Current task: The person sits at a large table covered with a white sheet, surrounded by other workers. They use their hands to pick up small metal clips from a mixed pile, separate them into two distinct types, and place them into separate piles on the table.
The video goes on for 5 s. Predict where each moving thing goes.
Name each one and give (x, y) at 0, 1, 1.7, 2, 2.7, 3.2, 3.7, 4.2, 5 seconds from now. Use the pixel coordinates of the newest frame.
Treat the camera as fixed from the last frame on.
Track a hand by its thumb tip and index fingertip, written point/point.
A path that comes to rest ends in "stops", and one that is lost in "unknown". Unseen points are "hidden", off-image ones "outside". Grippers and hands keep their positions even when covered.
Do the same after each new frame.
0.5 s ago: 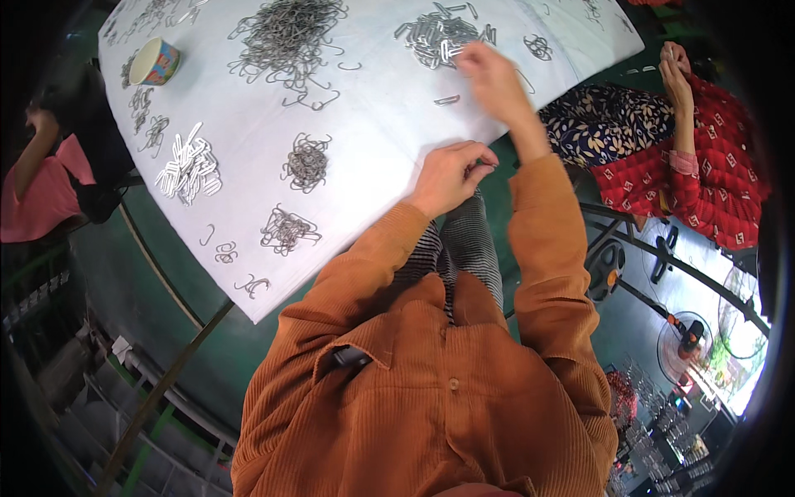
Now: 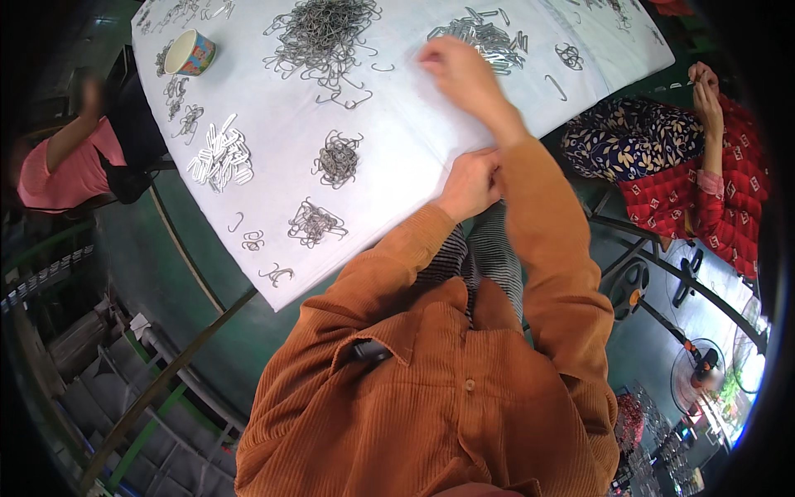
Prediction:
metal wire hook: (383, 68) (383, 68) (353, 107) (386, 104) (510, 163) (507, 158) (518, 170) (519, 176) hidden
flat silver metal clip: (477, 105) (477, 105) (477, 105) (477, 105) (477, 105) (477, 105) (473, 104) (533, 170) hidden
left hand: (508, 176)/(509, 167) (523, 174)/(522, 168) (521, 169)/(521, 165) (520, 176)/(524, 168) (500, 164)/(500, 157) (500, 162)/(500, 156) (466, 104)/(462, 96) (521, 161)/(521, 150) (510, 173)/(511, 164)
right hand: (429, 64)/(425, 57) (409, 113)/(414, 112) (365, 102)/(366, 101) (389, 109)/(390, 102) (517, 170)/(514, 168) (513, 161)/(513, 160) (520, 173)/(521, 173) (526, 184)/(528, 186) (506, 148)/(504, 140)

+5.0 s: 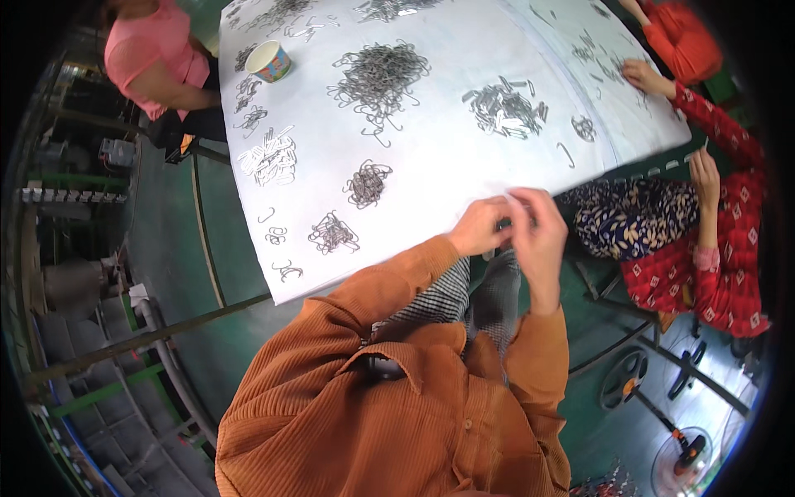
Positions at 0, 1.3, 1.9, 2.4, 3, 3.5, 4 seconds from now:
metal wire hook: hidden (535, 235) (525, 221) (535, 229) (537, 237) (525, 233) hidden
flat silver metal clip: hidden hidden hidden hidden (474, 114) (532, 220) (514, 227)
left hand: (516, 229)/(519, 221) (518, 222)/(521, 216) (516, 224)/(520, 214) (489, 133)/(491, 127) (476, 116)/(479, 111) (531, 218)/(535, 213) (527, 233)/(533, 228)
right hand: (513, 200)/(512, 193) (534, 238)/(534, 236) (528, 223)/(530, 220) (539, 232)/(539, 232) (540, 242)/(540, 243) (526, 237)/(530, 240) (547, 240)/(550, 234)

